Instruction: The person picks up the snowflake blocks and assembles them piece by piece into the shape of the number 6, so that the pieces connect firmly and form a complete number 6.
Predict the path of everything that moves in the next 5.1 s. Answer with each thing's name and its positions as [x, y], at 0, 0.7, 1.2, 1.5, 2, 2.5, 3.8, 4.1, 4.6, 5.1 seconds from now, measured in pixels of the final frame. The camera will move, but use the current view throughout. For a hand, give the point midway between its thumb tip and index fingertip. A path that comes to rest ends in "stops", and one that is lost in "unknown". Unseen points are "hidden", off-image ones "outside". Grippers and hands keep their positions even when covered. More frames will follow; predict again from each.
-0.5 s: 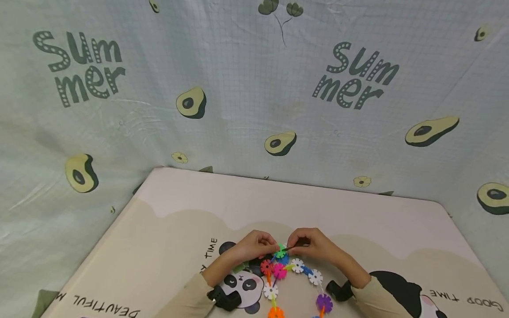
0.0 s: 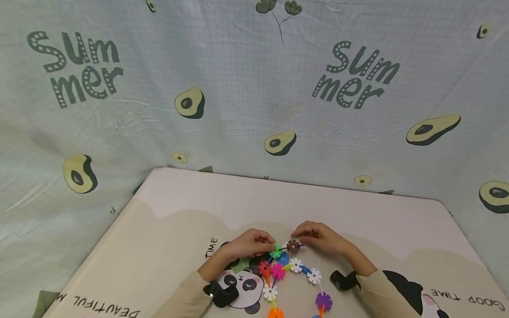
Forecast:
brown snowflake block: [293, 246] [289, 243] [287, 244] [287, 245] [286, 245] [285, 245] [283, 247] [283, 247] stops
purple snowflake block: [302, 245] [302, 245] [298, 242] [295, 243] [293, 243] [294, 244] [291, 245] [291, 247] [291, 247] [287, 242]
white snowflake block: hidden [300, 253] [300, 253] [300, 253] [302, 246] [302, 242] [300, 244] [300, 245] [299, 246] [295, 239]
right hand: [293, 238] [292, 246] [297, 246] [295, 245] [300, 242] [300, 238] [299, 242] [298, 243] [296, 240] [285, 255]

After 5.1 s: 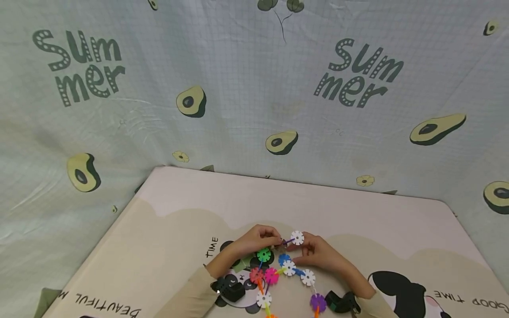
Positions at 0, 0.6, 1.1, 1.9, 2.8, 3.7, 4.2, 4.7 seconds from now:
multicolored snowflake block assembly: [285, 283] [281, 283] [279, 283] [277, 283] [278, 283] [290, 277] [300, 250] [303, 242]
brown snowflake block: [282, 245] [278, 248] [275, 251] [272, 254] [274, 251] [297, 236] [310, 219] [308, 210]
purple snowflake block: [289, 241] [284, 240] [283, 247] [282, 248] [283, 249] [307, 237] [319, 220] [316, 212]
white snowflake block: [297, 238] [292, 238] [291, 245] [290, 247] [291, 248] [317, 240] [327, 226] [325, 215]
blue snowflake block: [285, 260] [291, 258] [300, 247] [298, 247] [300, 247] [326, 242] [336, 229] [333, 218]
left hand: [278, 242] [280, 239] [281, 243] [282, 246] [263, 234] [268, 271] [280, 241] [282, 238]
right hand: [287, 255] [289, 256] [299, 247] [297, 248] [298, 249] [321, 244] [333, 230] [330, 219]

